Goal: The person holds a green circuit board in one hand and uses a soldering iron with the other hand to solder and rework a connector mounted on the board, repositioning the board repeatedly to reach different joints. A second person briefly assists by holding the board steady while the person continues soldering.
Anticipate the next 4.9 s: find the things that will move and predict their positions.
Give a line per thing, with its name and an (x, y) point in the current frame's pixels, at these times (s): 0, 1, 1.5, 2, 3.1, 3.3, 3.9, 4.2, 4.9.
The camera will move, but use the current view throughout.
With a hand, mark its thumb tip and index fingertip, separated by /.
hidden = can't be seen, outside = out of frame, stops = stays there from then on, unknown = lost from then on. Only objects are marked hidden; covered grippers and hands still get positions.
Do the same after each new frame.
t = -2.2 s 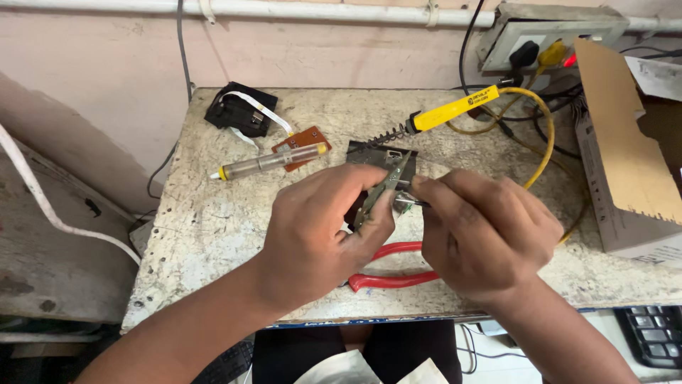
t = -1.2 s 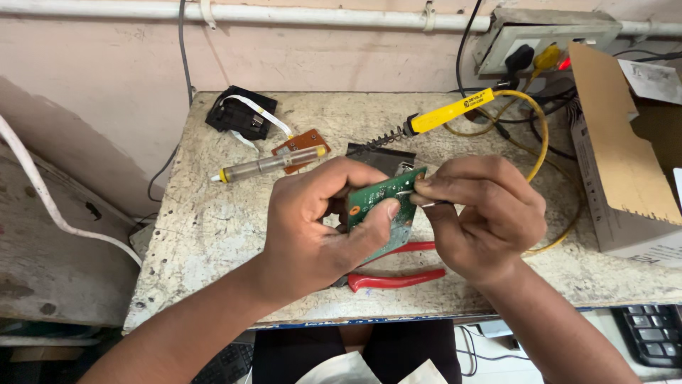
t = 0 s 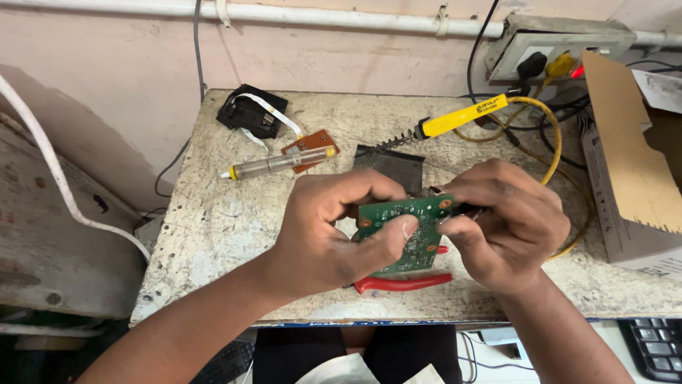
green circuit board: (403, 233) (339, 163) (376, 178) (366, 210) (404, 241) (404, 242) (405, 245) (405, 253) (359, 212)
black tweezers: (460, 211) (407, 234) (387, 242) stops
left hand: (409, 230)/(403, 216) (346, 141)/(330, 150) (376, 175)/(349, 180) (358, 191)/(405, 179) (405, 242)/(439, 197) (406, 244)/(434, 205) (409, 249)/(415, 221) (414, 255)/(417, 231) (361, 201)/(374, 186)
right hand: (439, 219)/(454, 193) (372, 257)/(367, 248) (410, 190)/(401, 178) (393, 215)/(390, 214) (424, 209)/(405, 194) (416, 208)/(406, 193) (411, 208)/(405, 190) (403, 221)/(404, 196) (457, 134)/(482, 175)

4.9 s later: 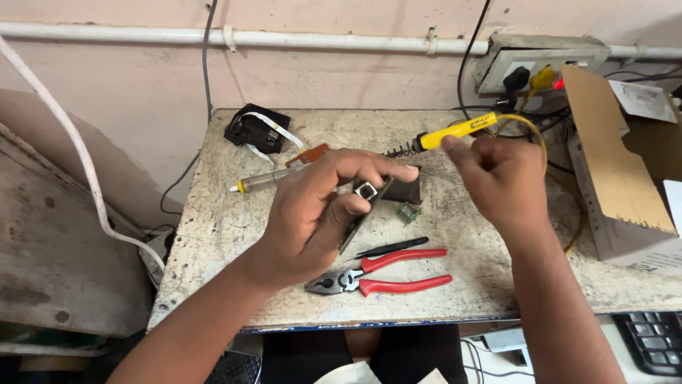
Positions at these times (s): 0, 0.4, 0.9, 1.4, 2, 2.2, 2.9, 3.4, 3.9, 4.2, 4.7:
green circuit board: (364, 213) (363, 207) (362, 202) (307, 179) (294, 178) (297, 177) (302, 179) (307, 180) (312, 180) stops
yellow soldering iron: (434, 139) (436, 140) (557, 125) (385, 163) (373, 183) (369, 175) (365, 184) (374, 176) (393, 156) (378, 166) (411, 171)
small green solder wire spool: (407, 213) (407, 213) (407, 213) (394, 215) (379, 217) (375, 218) (366, 224) (371, 220) (366, 214) (366, 223) (371, 227)
left hand: (367, 202)/(376, 190) (364, 196)/(373, 182) (361, 194)/(373, 178) (287, 172)/(299, 144) (275, 170)/(284, 139) (279, 171)/(288, 140) (284, 171)/(296, 138) (287, 174)/(300, 138) (293, 173)/(307, 140) stops
right hand: (450, 144)/(475, 181) (458, 124)/(450, 124) (617, 122)/(597, 115) (403, 213)/(402, 206) (406, 225)/(390, 216) (385, 231)/(393, 210) (382, 233)/(381, 214) (384, 215)/(385, 207) (391, 202)/(395, 195) (384, 211)/(391, 204) (416, 193)/(425, 172)

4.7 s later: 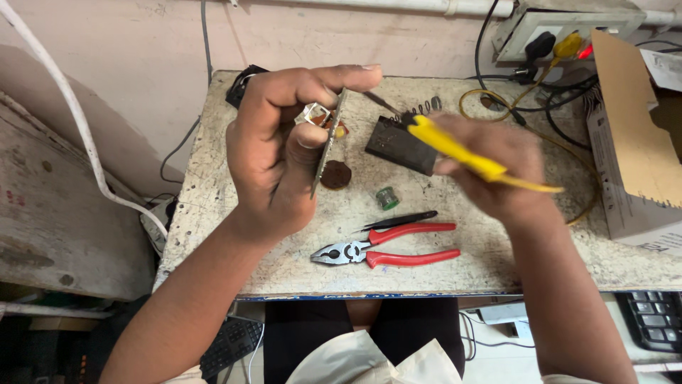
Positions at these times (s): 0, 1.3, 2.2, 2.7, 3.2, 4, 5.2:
yellow soldering iron: (435, 135) (502, 133) (498, 134) (503, 132) (498, 134) stops
left hand: (312, 133)/(326, 98) (318, 133)/(334, 104) (318, 136)/(334, 104) (318, 138)/(334, 105) (322, 138)/(337, 105) (324, 140)/(339, 109) (322, 144)/(337, 110)
right hand: (430, 164)/(441, 141) (538, 108)/(519, 119) (531, 111)/(511, 123) (540, 107)/(519, 121) (534, 110)/(513, 123) stops

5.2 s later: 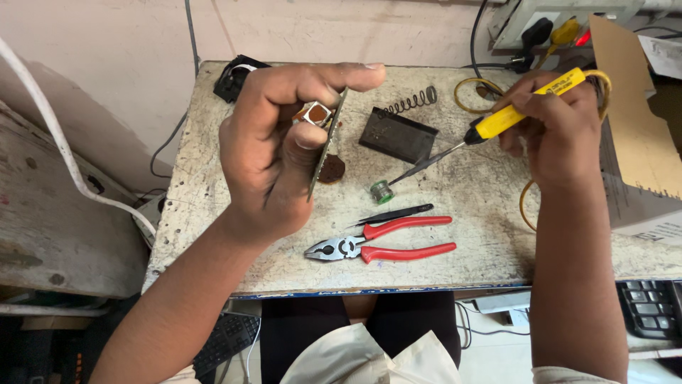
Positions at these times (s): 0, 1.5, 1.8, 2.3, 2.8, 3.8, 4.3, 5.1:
green circuit board: (327, 142) (332, 143) (351, 142) (360, 157) (384, 177) (389, 184) stops
yellow soldering iron: (492, 125) (493, 124) (582, 111) (621, 145) (558, 184) (561, 186) stops
left hand: (309, 138)/(326, 102) (316, 135)/(332, 102) (344, 126)/(362, 107) (352, 145)/(368, 123) (379, 168)/(395, 154) unknown
right hand: (530, 99)/(511, 112) (530, 98)/(510, 112) (644, 93)/(598, 110) (664, 159)/(634, 147) (589, 206)/(570, 191) (594, 203)/(574, 191) (600, 202)/(573, 191) (600, 205)/(576, 191)

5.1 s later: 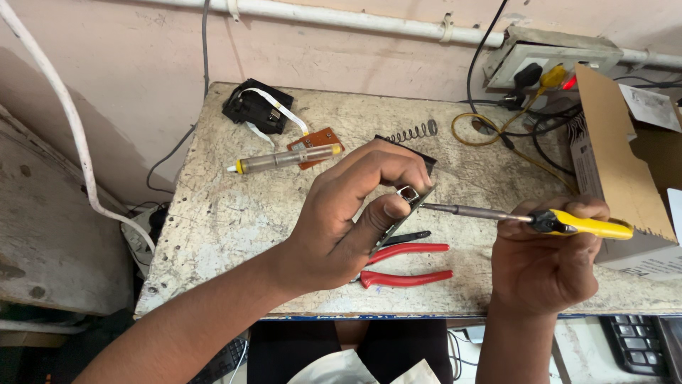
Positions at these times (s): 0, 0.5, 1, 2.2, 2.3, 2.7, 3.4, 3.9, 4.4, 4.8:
yellow soldering iron: (556, 222) (557, 225) (562, 232) (557, 224) (554, 222) (556, 218) (550, 209) (553, 212) (558, 218) (560, 220)
left hand: (405, 211)/(414, 195) (405, 209)/(412, 195) (402, 198)/(413, 186) (397, 185)/(410, 181) (398, 186)/(410, 182) (404, 193)/(414, 183) (406, 202)/(419, 190) (407, 202)/(419, 190) (406, 200)/(416, 189) (404, 197)/(417, 188)
right hand: (591, 240)/(568, 225) (588, 244)/(570, 228) (593, 254)/(577, 236) (599, 241)/(572, 232) (596, 240)/(568, 228) (594, 232)/(565, 220) (591, 221)/(554, 220) (592, 224)/(557, 221) (601, 232)/(563, 223) (603, 235)/(566, 225)

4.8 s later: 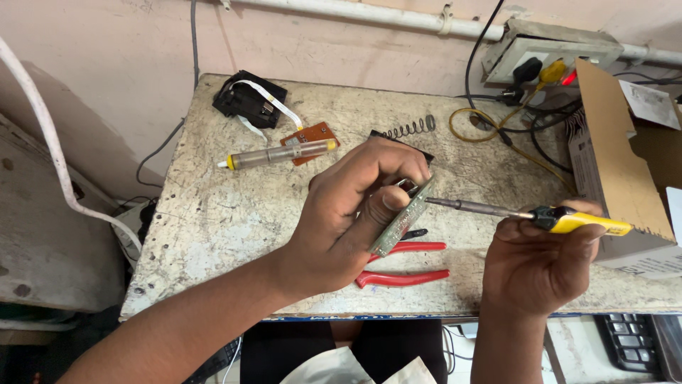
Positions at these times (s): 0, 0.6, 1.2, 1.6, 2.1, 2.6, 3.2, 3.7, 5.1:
yellow soldering iron: (559, 220) (559, 222) (558, 237) (562, 249) (561, 260) (554, 267) (554, 277) stops
left hand: (401, 198)/(415, 188) (402, 202)/(414, 187) (397, 191)/(407, 183) (394, 187)/(404, 179) (392, 183)/(402, 178) (390, 183)/(398, 177) (397, 196)/(398, 180) (403, 204)/(398, 187) (405, 209)/(407, 189)
right hand: (602, 235)/(565, 224) (602, 238)/(567, 226) (591, 269)/(581, 242) (593, 286)/(583, 257) (587, 288)/(592, 265) (574, 301)/(587, 275) (577, 309)/(582, 281) (584, 304)/(581, 276) (583, 299)/(575, 273)

